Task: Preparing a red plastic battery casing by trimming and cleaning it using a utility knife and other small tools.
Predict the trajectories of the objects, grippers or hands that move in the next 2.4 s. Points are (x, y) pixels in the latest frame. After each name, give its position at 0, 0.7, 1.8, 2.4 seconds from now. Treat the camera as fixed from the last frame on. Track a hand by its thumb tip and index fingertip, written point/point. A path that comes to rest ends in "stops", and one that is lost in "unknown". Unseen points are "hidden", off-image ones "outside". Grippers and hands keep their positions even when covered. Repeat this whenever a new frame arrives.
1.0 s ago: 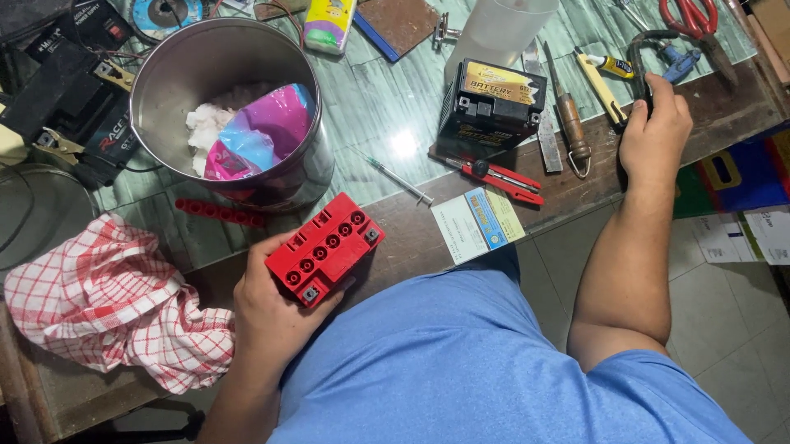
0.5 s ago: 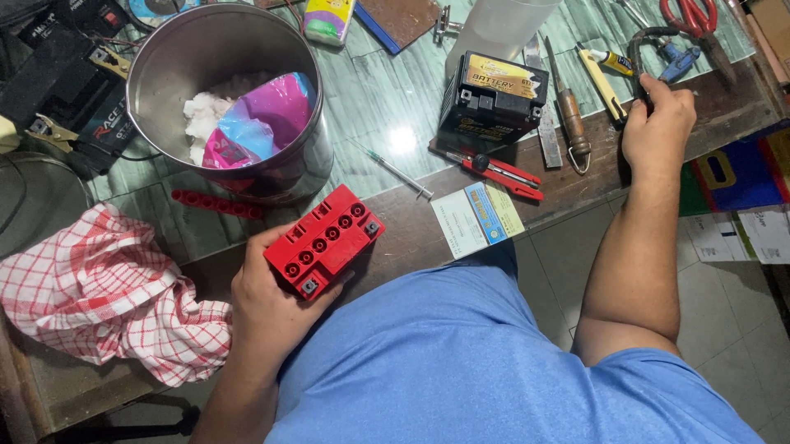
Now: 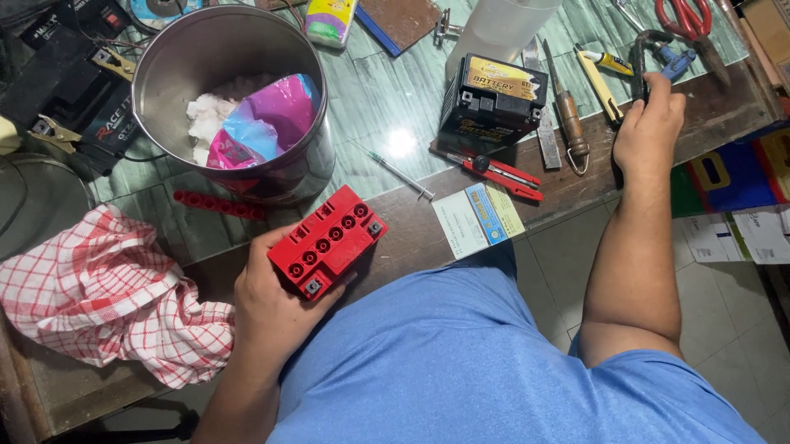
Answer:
right hand: (643, 105)/(647, 75) (639, 103)/(644, 75) (640, 101)/(641, 90) outside

